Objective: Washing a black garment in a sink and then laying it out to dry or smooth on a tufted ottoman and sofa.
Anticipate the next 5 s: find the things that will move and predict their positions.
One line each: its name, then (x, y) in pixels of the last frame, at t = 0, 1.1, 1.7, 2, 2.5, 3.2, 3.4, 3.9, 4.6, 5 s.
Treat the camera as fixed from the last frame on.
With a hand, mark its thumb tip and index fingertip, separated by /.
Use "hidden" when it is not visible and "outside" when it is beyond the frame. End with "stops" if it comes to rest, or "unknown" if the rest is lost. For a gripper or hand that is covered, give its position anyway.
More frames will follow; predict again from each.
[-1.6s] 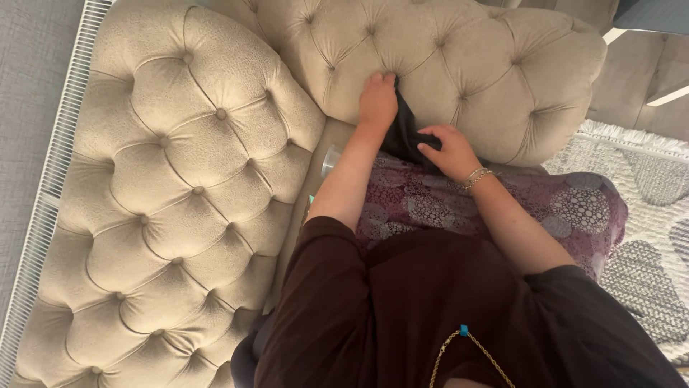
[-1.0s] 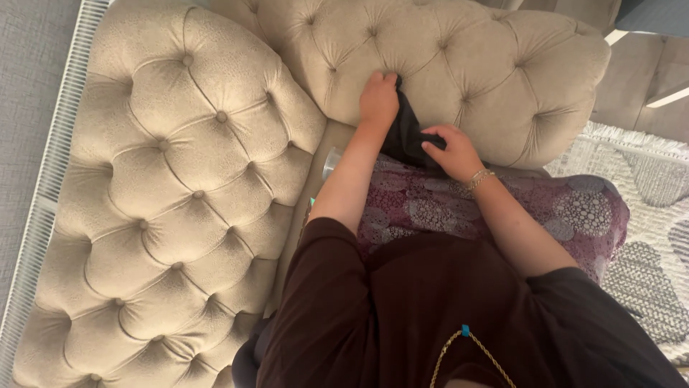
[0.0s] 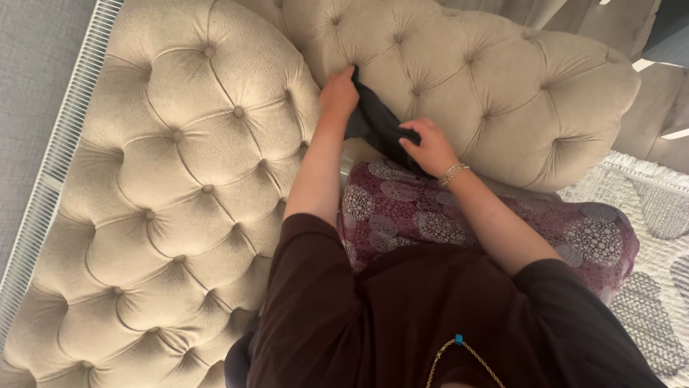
black cloth: (381, 126) (382, 134) (391, 130) (444, 137) (454, 138) (457, 160) (458, 163) (459, 162) (460, 163) (455, 157)
left hand: (349, 81)/(352, 65) (353, 105)/(346, 93) (366, 88)/(361, 83) (466, 73)/(466, 54) (463, 68)/(462, 63) (472, 118)/(475, 115) (466, 129)/(468, 126) (474, 112)/(476, 108) (474, 112)/(478, 107) (445, 130)/(444, 120)
right hand: (402, 141)/(404, 127) (407, 151)/(408, 138) (418, 145)/(419, 133) (468, 138)/(473, 125) (485, 134)/(491, 123) (478, 147)/(483, 137) (480, 148)/(482, 138) (479, 150)/(483, 140) (480, 153)/(480, 144) (477, 164)/(478, 150)

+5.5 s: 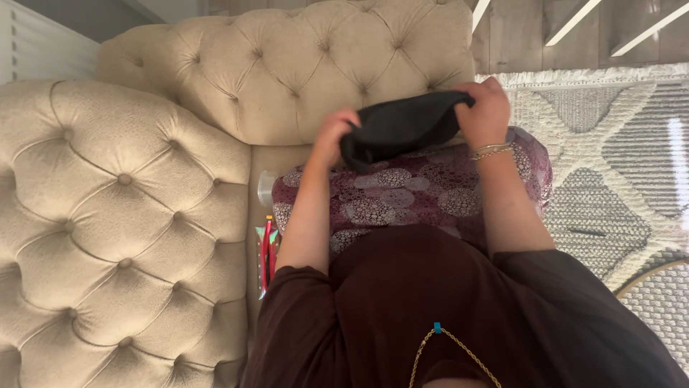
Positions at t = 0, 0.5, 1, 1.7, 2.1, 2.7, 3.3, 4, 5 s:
black cloth: (405, 126) (404, 130) (411, 132) (410, 138) (406, 133) (407, 135) (408, 133) (407, 141) (397, 92)
left hand: (347, 130)/(353, 129) (385, 156)/(389, 157) (381, 154)/(386, 154) (381, 154)/(386, 153) (381, 151)/(387, 150) (383, 150)/(388, 148) (380, 148)/(384, 147) (377, 147)/(383, 146) (372, 37)/(367, 10)
right hand: (463, 103)/(457, 89) (416, 120)/(422, 88) (428, 128)/(422, 105) (425, 132)/(424, 111) (418, 120)/(423, 96) (419, 124)/(421, 100) (419, 114)/(425, 101) (420, 123)/(426, 110) (402, 60)/(422, 22)

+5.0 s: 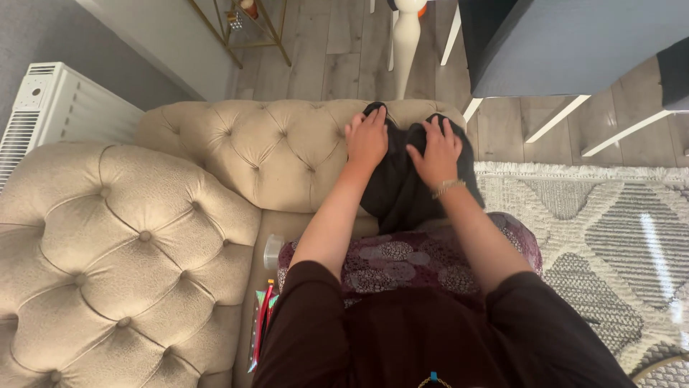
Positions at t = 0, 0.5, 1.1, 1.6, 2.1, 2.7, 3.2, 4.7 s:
black cloth: (404, 175) (408, 160) (407, 158) (407, 155) (405, 152) (415, 191) (407, 183) (401, 188)
left hand: (384, 129)/(382, 109) (388, 104)/(382, 106) (386, 101)/(376, 103) (385, 100)/(376, 105) (384, 100)/(377, 107) (397, 187)/(391, 179) (370, 183)/(366, 182) (365, 150)/(360, 143)
right hand: (409, 149)/(427, 123) (410, 115)/(434, 106) (413, 104)/(436, 101) (418, 102)/(438, 100) (419, 103)/(432, 99) (412, 190)/(401, 167) (387, 160)/(394, 141) (441, 189)/(450, 193)

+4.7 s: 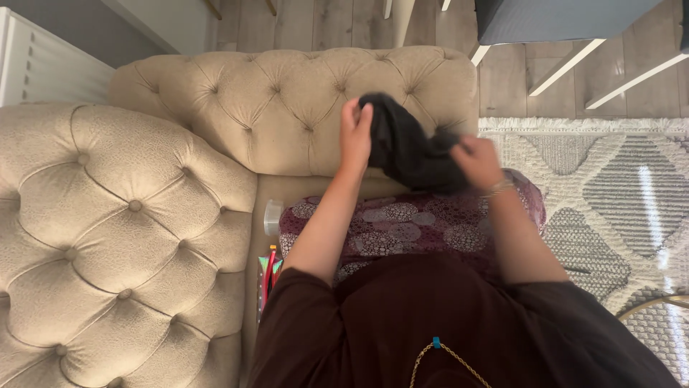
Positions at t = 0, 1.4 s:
black cloth: (409, 149) (366, 193)
left hand: (371, 108)/(365, 100) (370, 169)/(373, 160)
right hand: (452, 149)/(461, 153) (376, 200)/(377, 187)

